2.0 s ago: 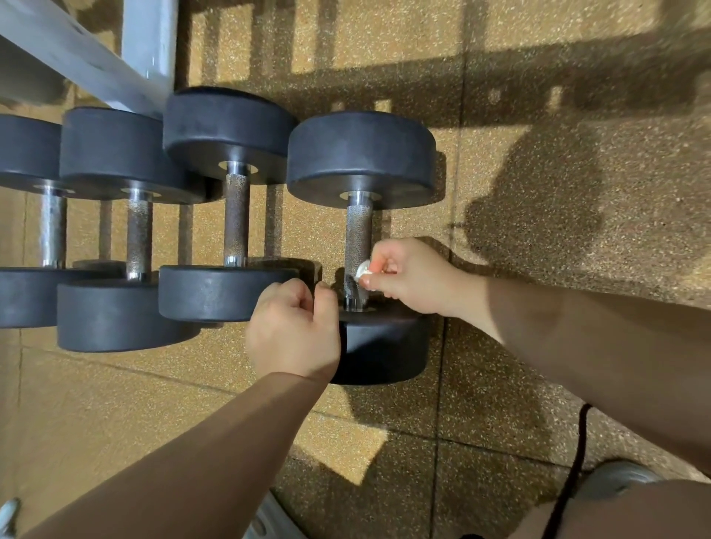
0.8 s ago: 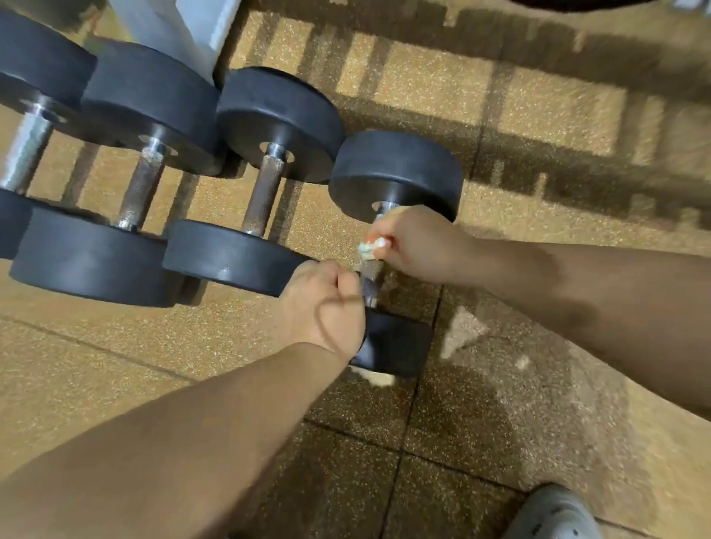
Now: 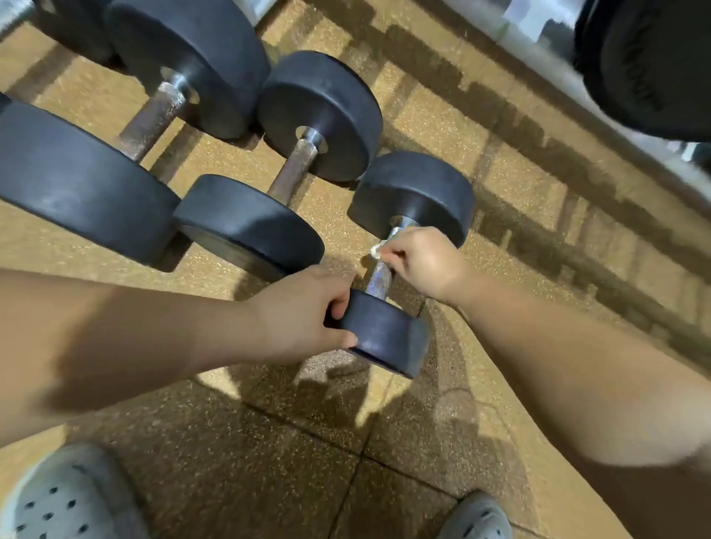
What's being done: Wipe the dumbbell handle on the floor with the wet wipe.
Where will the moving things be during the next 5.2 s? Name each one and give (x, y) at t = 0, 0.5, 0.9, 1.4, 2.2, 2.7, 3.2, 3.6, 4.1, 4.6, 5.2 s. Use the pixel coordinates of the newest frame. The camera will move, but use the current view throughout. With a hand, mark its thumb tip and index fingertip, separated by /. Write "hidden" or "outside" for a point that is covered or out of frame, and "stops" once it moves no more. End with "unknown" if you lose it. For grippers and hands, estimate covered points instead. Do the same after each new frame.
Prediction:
small white wet wipe: (379, 250) (380, 244) (365, 283) (365, 285) (375, 259) (389, 291) (394, 265) (392, 295) (395, 267) (386, 273) (385, 284)
black dumbbell with chrome handle: (388, 263) (380, 258) (380, 254) (379, 256) (381, 261) (403, 274) (405, 272) (398, 262) (407, 265) (420, 268) (415, 267)
left hand: (357, 339)/(337, 315) (354, 342)/(331, 314) (345, 342)/(352, 291) (330, 353)/(353, 286) (313, 340)/(348, 299) (359, 361)/(412, 311) (361, 381)/(377, 319) (385, 339)/(349, 304) (379, 344)/(356, 287) (410, 327)/(376, 305) (400, 329)/(360, 303)
right hand: (383, 257)/(381, 260) (379, 252)/(376, 250) (372, 296)/(364, 296) (383, 297)/(383, 302) (387, 265)/(378, 272) (402, 290)/(393, 299) (404, 268)/(398, 264) (397, 298)/(396, 296) (399, 268)/(398, 270) (385, 276)/(396, 279) (383, 293)/(393, 297)

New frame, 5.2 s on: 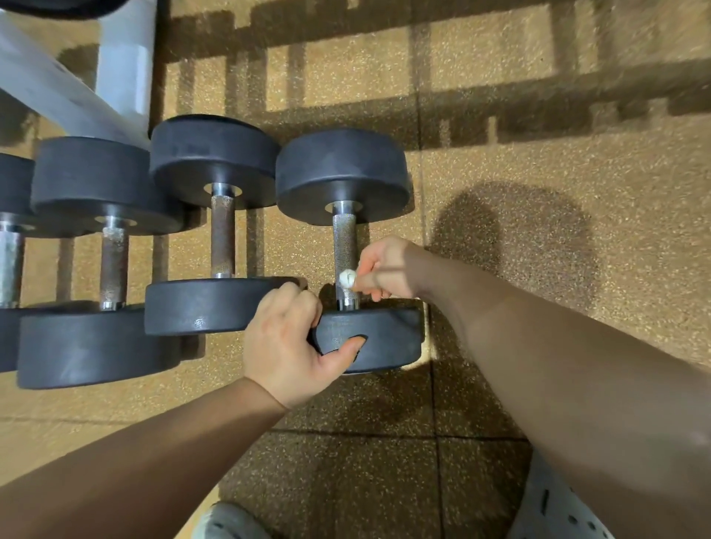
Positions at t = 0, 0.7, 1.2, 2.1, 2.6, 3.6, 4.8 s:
small white wet wipe: (348, 279) (355, 236) (354, 251) (347, 254) (357, 295) (204, 211) (201, 250)
left hand: (356, 329)/(308, 323) (355, 331)/(308, 324) (354, 329)/(308, 325) (355, 328)/(308, 324) (356, 333)/(309, 326) (195, 281)/(157, 289) (188, 282)/(165, 282)
right hand: (352, 287)/(361, 287) (359, 240)/(362, 243) (354, 249)/(361, 252) (350, 258)/(359, 261) (368, 294)/(370, 294) (218, 224)/(219, 225) (201, 252)/(204, 251)

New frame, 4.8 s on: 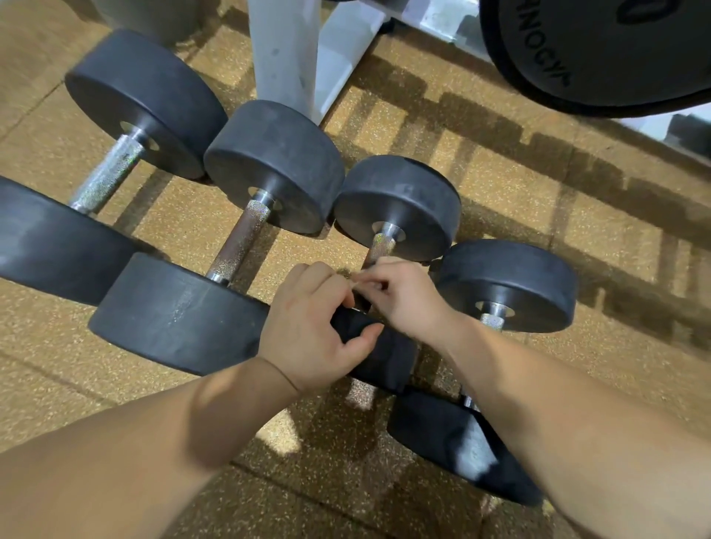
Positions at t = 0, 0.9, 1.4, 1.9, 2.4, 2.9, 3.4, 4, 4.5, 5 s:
small white wet wipe: (353, 279) (357, 292) (359, 300) (345, 290) (361, 274) (348, 296) (364, 250) (343, 288) stops
left hand: (374, 321)/(343, 306) (373, 322)/(342, 306) (372, 319)/(343, 306) (347, 354)/(338, 300) (340, 377)/(332, 311) (334, 376)/(333, 311) (333, 363)/(334, 312) (333, 355)/(335, 312) stops
right hand: (357, 282)/(352, 280) (362, 285)/(354, 291) (357, 296)/(352, 295) (351, 300)/(353, 295) (372, 284)/(349, 272) (352, 292)/(362, 298) (363, 238)/(365, 241) (348, 291)/(356, 300) (344, 297)/(342, 299) (361, 288)/(363, 293)

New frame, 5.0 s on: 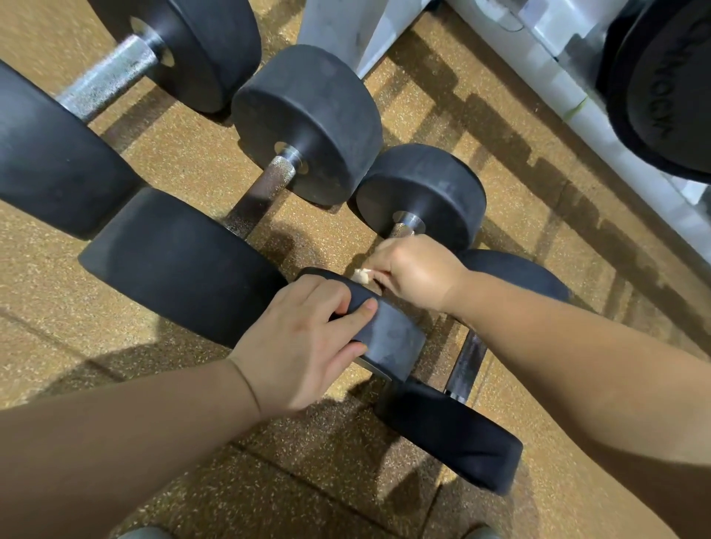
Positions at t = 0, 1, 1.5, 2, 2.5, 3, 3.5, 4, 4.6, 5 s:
small white wet wipe: (362, 276) (394, 236) (407, 258) (404, 261) (395, 266) (381, 281) (386, 279) (402, 255) (391, 240) (390, 237)
left hand: (358, 337)/(361, 296) (361, 332)/(356, 297) (393, 286)/(369, 297) (390, 287)/(368, 296) (387, 287)/(364, 296) (386, 288)/(365, 297) (387, 286)/(366, 296) (388, 292)/(366, 294) stops
right hand: (379, 275)/(378, 280) (411, 246)/(400, 238) (400, 256)/(413, 268) (406, 250)/(402, 266) (399, 263)/(392, 268) (384, 275)/(382, 285) (390, 270)/(388, 278) (402, 254)/(400, 259) (397, 238)/(387, 243) (395, 232)/(386, 234)

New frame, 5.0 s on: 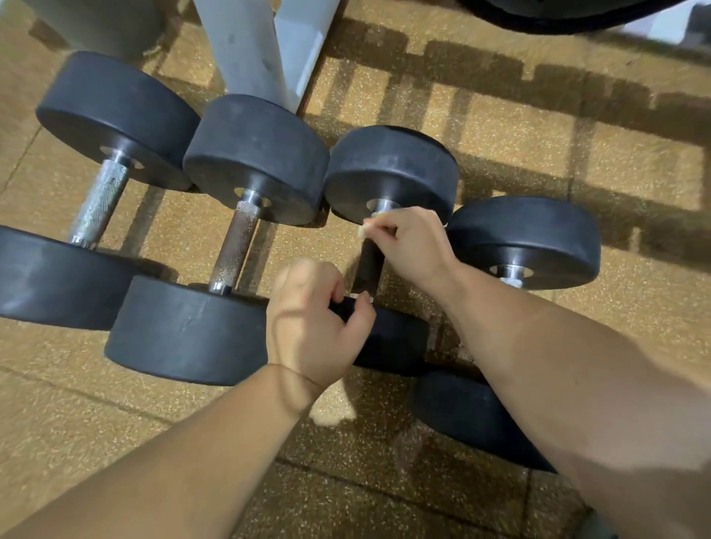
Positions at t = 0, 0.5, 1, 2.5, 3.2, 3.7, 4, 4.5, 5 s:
small white wet wipe: (364, 231) (359, 258) (354, 265) (385, 241) (396, 242) (279, 244) (242, 238) (216, 217) (219, 235)
left hand: (360, 290)/(332, 302) (358, 291)/(332, 302) (357, 290)/(333, 301) (356, 290)/(333, 303) (304, 318)/(266, 286) (195, 278)/(184, 250) (153, 296)/(118, 277) (153, 311)/(123, 296) (162, 304)/(127, 281)
right hand: (365, 225)/(362, 229) (361, 253)/(355, 258) (350, 276)/(347, 277) (393, 236)/(388, 243) (398, 234)/(399, 239) (289, 242)/(297, 249) (249, 234)/(254, 238) (224, 216)/(218, 213) (225, 229)/(219, 230)

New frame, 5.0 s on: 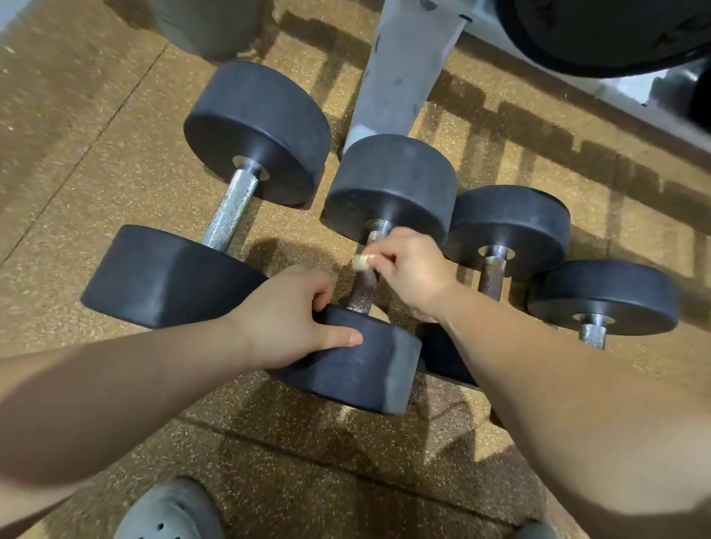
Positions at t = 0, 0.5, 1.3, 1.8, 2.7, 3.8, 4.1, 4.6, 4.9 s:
small white wet wipe: (361, 262) (368, 238) (357, 261) (372, 264) (350, 293) (355, 262) (360, 246) (366, 243) (360, 277)
left hand: (359, 335)/(315, 308) (359, 339)/(314, 311) (358, 338)/(314, 312) (358, 338)/(314, 311) (346, 346)/(316, 314) (332, 348)/(307, 324) (333, 348)/(308, 323) (335, 330)/(307, 323) (381, 318)/(360, 312)
right hand: (369, 258)/(361, 258) (382, 245)/(366, 243) (367, 277)/(351, 269) (380, 268)/(383, 274) (367, 293)/(355, 297) (365, 260)/(355, 268) (367, 245)/(356, 256) (377, 242)/(375, 246) (372, 276)/(380, 283)

